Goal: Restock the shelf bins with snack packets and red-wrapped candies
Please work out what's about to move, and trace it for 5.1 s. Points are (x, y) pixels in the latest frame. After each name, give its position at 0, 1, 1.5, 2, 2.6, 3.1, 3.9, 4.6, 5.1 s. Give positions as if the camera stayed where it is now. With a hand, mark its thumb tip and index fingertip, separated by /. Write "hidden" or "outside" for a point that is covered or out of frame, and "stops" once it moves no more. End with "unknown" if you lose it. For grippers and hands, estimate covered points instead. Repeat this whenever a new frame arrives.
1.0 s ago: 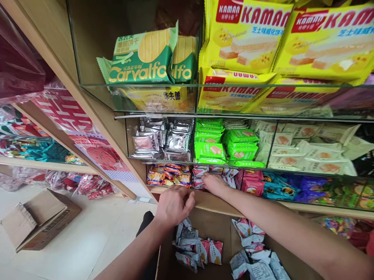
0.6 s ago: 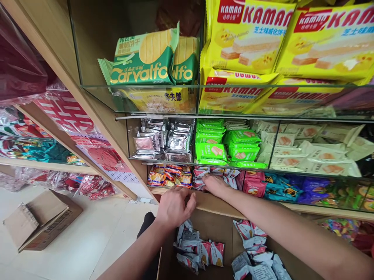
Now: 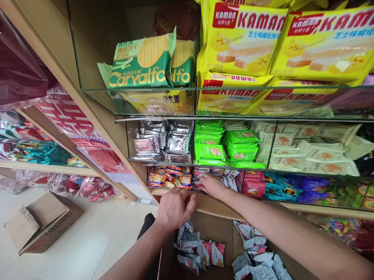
white and pink snack packet: hidden hidden hidden (256, 240) (259, 278) (255, 279) (257, 261) (237, 185) (226, 176)
open cardboard box of snacks: (229, 246) (231, 252) (242, 261) (241, 266) outside outside outside (242, 267) (235, 250)
left hand: (193, 196)/(190, 200) (193, 194)/(188, 201) (193, 194)/(187, 201) (193, 193)/(188, 200) outside/(263, 278) (236, 248)/(237, 270) outside/(252, 266) (201, 190)/(196, 194) (198, 190)/(194, 195)
right hand: (200, 186)/(200, 182) (208, 182)/(207, 182) (257, 264)/(244, 233) (255, 240)/(255, 234) (286, 274)/(261, 267) (281, 271)/(267, 276) (275, 259)/(265, 241) (241, 191)/(240, 182) (222, 177)/(221, 173)

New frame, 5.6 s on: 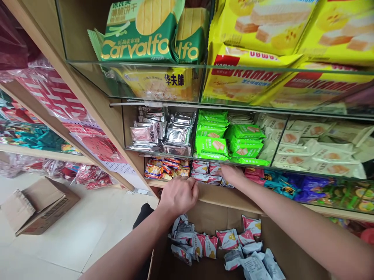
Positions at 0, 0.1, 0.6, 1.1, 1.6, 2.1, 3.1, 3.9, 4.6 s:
white and pink snack packet: (228, 239) (228, 239) (228, 239) (228, 239) (228, 239) (228, 239) (228, 246) outside (278, 277)
open cardboard box of snacks: (233, 243) (232, 243) (234, 250) (236, 254) (235, 245) (237, 247) (236, 266) outside outside
left hand: (197, 183)/(192, 189) (196, 183)/(192, 189) (197, 183)/(192, 188) (197, 185)/(192, 190) (196, 184)/(192, 189) (197, 184)/(192, 190) (197, 185)/(191, 189) (267, 267)/outside (226, 247)/(221, 243)

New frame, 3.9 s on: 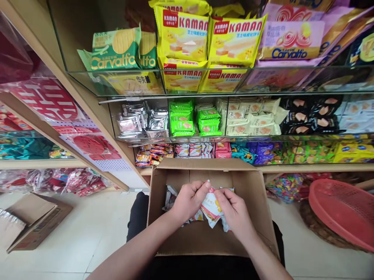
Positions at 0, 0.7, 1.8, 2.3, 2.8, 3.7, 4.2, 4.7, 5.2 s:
white and pink snack packet: (212, 205) (218, 190) (197, 152) hidden hidden hidden hidden hidden hidden
white and pink snack packet: hidden hidden hidden hidden hidden (211, 199) (204, 198) (187, 150) (183, 153)
open cardboard box of snacks: (210, 212) (210, 212) (207, 198) (207, 200) (206, 204) (209, 209) (209, 209) (206, 202) (203, 199)
left hand: (211, 186)/(210, 200) (187, 181)/(188, 186) (184, 172)/(186, 165) (183, 172)/(187, 165) (184, 176)/(185, 164) (208, 191)/(208, 192) (184, 179)/(181, 190) (176, 172)/(175, 168) (175, 172)/(171, 170)
right hand: (215, 194)/(213, 201) (220, 193)/(217, 186) (198, 159)/(197, 158) (204, 181)/(202, 185) (225, 219)/(215, 206) (217, 184)/(213, 198) (203, 201)/(202, 195) (191, 154)/(189, 151) (184, 153)/(183, 151)

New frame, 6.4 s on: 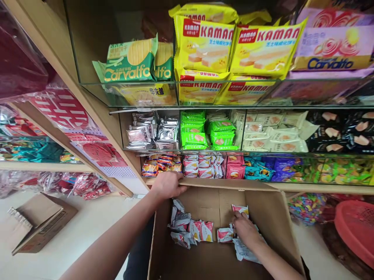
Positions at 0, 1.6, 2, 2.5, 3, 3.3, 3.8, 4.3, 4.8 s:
white and pink snack packet: (238, 226) hidden (210, 163) (203, 162) (205, 163) (204, 162) hidden hidden hidden
white and pink snack packet: hidden hidden hidden hidden hidden hidden (239, 234) (236, 234) (228, 233)
open cardboard box of snacks: (223, 235) (217, 228) (217, 223) (213, 219) (217, 220) (218, 222) (219, 232) (222, 241) (227, 245)
left hand: (187, 186)/(181, 181) (201, 198)/(203, 177) (196, 192)/(192, 184) (194, 188)/(191, 182) (194, 188)/(190, 182) (194, 188)/(189, 185) (196, 189)/(191, 184) (203, 194)/(205, 181) (238, 245)/(224, 222)

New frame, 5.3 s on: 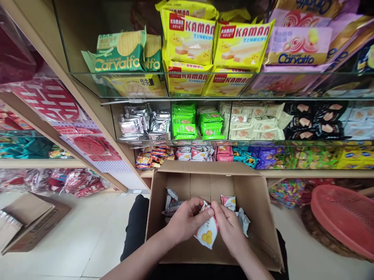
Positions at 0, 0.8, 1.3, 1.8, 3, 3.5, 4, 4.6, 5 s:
white and pink snack packet: (207, 229) (226, 161) (197, 158) (198, 158) (199, 159) (199, 159) (199, 159) hidden hidden
white and pink snack packet: (228, 203) (228, 203) (228, 203) (228, 203) hidden (224, 211) (222, 207) (216, 185) (223, 157)
left hand: (214, 212)/(210, 209) (190, 181)/(192, 172) (187, 176)/(190, 172) (190, 176)/(191, 172) (194, 179)/(192, 172) (195, 181)/(192, 173) (195, 183)/(190, 174) (219, 182)/(220, 188) (207, 156)/(210, 158)
right hand: (213, 205)/(210, 216) (230, 164)/(228, 155) (201, 161)/(197, 158) (201, 164)/(200, 161) (225, 214)/(221, 204) (225, 220)/(221, 207) (221, 206)/(221, 206) (222, 174)/(221, 183) (227, 160)/(224, 155)

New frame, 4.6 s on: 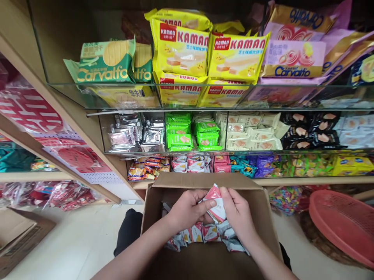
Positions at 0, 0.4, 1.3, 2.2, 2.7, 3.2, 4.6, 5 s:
white and pink snack packet: (215, 204) (222, 171) (203, 169) (204, 173) (206, 174) (206, 174) hidden hidden
white and pink snack packet: hidden (224, 225) (224, 225) (224, 225) (224, 227) (224, 230) (212, 206) (217, 172)
left hand: (218, 202)/(220, 207) (205, 170)/(208, 171) (190, 173)/(193, 168) (187, 182)/(184, 185) (187, 183)/(184, 186) (187, 183)/(185, 186) (196, 210)/(207, 198) (186, 195)/(182, 188)
right hand: (222, 191)/(220, 201) (226, 175)/(223, 169) (209, 173)/(205, 172) (206, 176)/(202, 168) (220, 232)/(212, 222) (228, 231)/(222, 229) (218, 211)/(212, 196) (217, 177)/(219, 169)

